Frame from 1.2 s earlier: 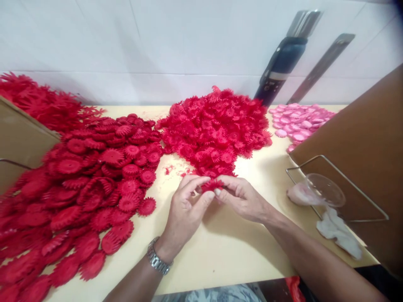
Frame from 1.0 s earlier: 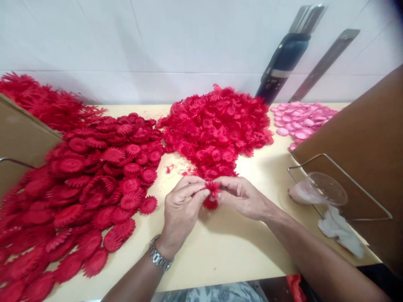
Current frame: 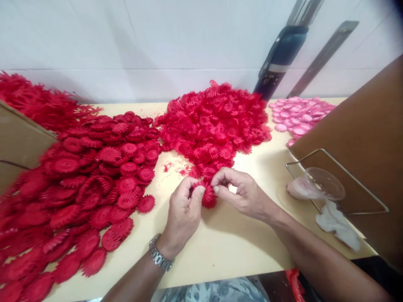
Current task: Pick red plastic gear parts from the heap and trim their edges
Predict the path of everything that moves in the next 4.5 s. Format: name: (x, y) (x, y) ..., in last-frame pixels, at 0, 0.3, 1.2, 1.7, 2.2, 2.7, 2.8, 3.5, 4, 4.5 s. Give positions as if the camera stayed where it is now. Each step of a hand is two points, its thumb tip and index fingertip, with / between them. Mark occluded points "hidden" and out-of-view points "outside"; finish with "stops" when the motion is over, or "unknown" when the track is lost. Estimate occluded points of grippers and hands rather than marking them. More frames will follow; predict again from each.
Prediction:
thin red gear-shaped piece: (207, 184) (207, 187) (199, 180) (201, 182) (204, 183) (206, 185) (205, 185) (212, 186) (212, 185) (211, 190)
left hand: (203, 186)/(202, 194) (204, 186)/(197, 202) (205, 185)/(203, 175) (207, 191)/(214, 194) (205, 190)/(212, 192) (208, 185)/(210, 192) (206, 185)/(207, 193) (209, 190)/(205, 206) (214, 193)/(211, 202) (214, 193)/(212, 197)
right hand: (217, 189)/(214, 191) (208, 194)/(212, 194) (227, 172)/(223, 174) (232, 171)/(234, 178) (229, 169)/(225, 170) (215, 189)/(210, 183) (213, 190)/(210, 176) (212, 190)/(216, 190) (214, 184)/(223, 195) (211, 185)/(227, 199)

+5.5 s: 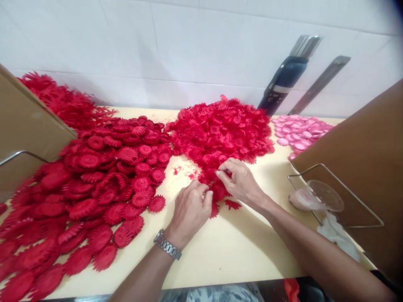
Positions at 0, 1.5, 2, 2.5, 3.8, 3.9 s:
flat red gear-shaped piece: (213, 210) (213, 210) (213, 210) (172, 209) (191, 190) (191, 190)
left hand: (207, 192)/(212, 195) (157, 224)/(159, 215) (137, 235)/(143, 226) (156, 240)/(156, 212) (229, 217)/(215, 182) (233, 218)/(221, 185)
right hand: (219, 171)/(220, 177) (197, 111)/(200, 102) (174, 169)/(178, 174) (177, 222)/(174, 223) (235, 217)/(220, 209) (239, 228)/(226, 213)

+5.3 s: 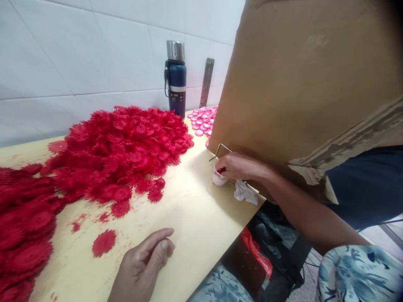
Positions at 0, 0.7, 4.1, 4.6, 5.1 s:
right hand: (226, 174)/(227, 178) (226, 173)/(226, 178) outside/(22, 195) outside outside

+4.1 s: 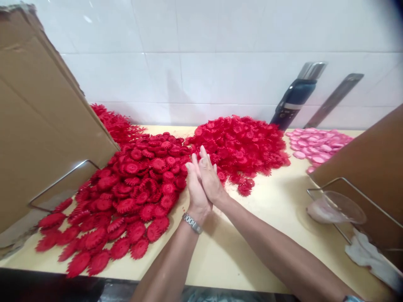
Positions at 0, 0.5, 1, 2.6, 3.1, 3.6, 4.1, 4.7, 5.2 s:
thick dark red gear-shaped piece: hidden hidden hidden hidden (207, 189) (208, 199) hidden hidden hidden
right hand: (200, 162)/(201, 147) (197, 167)/(196, 147) (199, 166)/(197, 145) (198, 182)/(200, 155) (223, 152)/(212, 149) (218, 169)/(208, 168) (192, 182)/(189, 163) (193, 191)/(187, 163) (194, 190)/(188, 166)

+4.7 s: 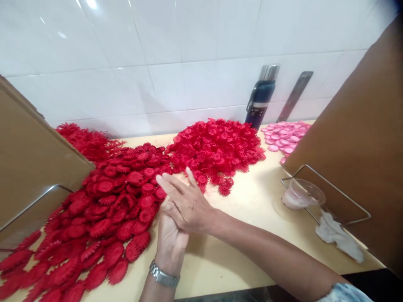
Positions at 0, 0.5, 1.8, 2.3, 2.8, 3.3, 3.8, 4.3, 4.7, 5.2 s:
thick dark red gear-shaped piece: hidden hidden hidden (203, 189) (207, 187) (214, 193) (210, 189) (212, 196) stops
left hand: (177, 190)/(180, 177) (154, 184)/(168, 171) (180, 172)/(198, 161) (202, 177)/(203, 183) (204, 180)/(209, 178) (220, 185)/(219, 186) (211, 179)/(208, 195) (214, 182)/(215, 192) (207, 180)/(218, 187) (209, 180)/(216, 190)
right hand: (161, 204)/(154, 176) (160, 203)/(158, 178) (192, 171)/(188, 157) (216, 156)/(206, 154) (217, 188)/(211, 176) (239, 196)/(231, 181) (310, 207)/(353, 189) (295, 197)/(296, 204) (309, 191)/(304, 194) (220, 219)/(207, 209)

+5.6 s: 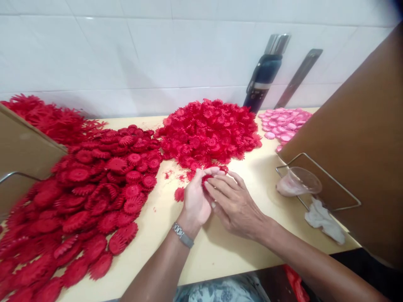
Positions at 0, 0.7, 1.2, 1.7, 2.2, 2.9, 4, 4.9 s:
thick dark red gear-shaped piece: (207, 180) (203, 178) (212, 180) (215, 177) (212, 173) (214, 178) (194, 194) (197, 181)
left hand: (204, 168)/(216, 172) (193, 166)/(202, 156) (215, 172)/(216, 178) (217, 179)/(223, 166) (219, 179)/(213, 160) (223, 179)/(225, 178) (191, 190)/(193, 187) (196, 176)/(199, 179)
right hand: (214, 202)/(201, 187) (206, 184)/(201, 183) (215, 178)/(210, 177) (218, 174)/(220, 176) (220, 175)/(216, 171) (222, 173)/(227, 187) (194, 179)/(192, 188) (198, 174)/(199, 182)

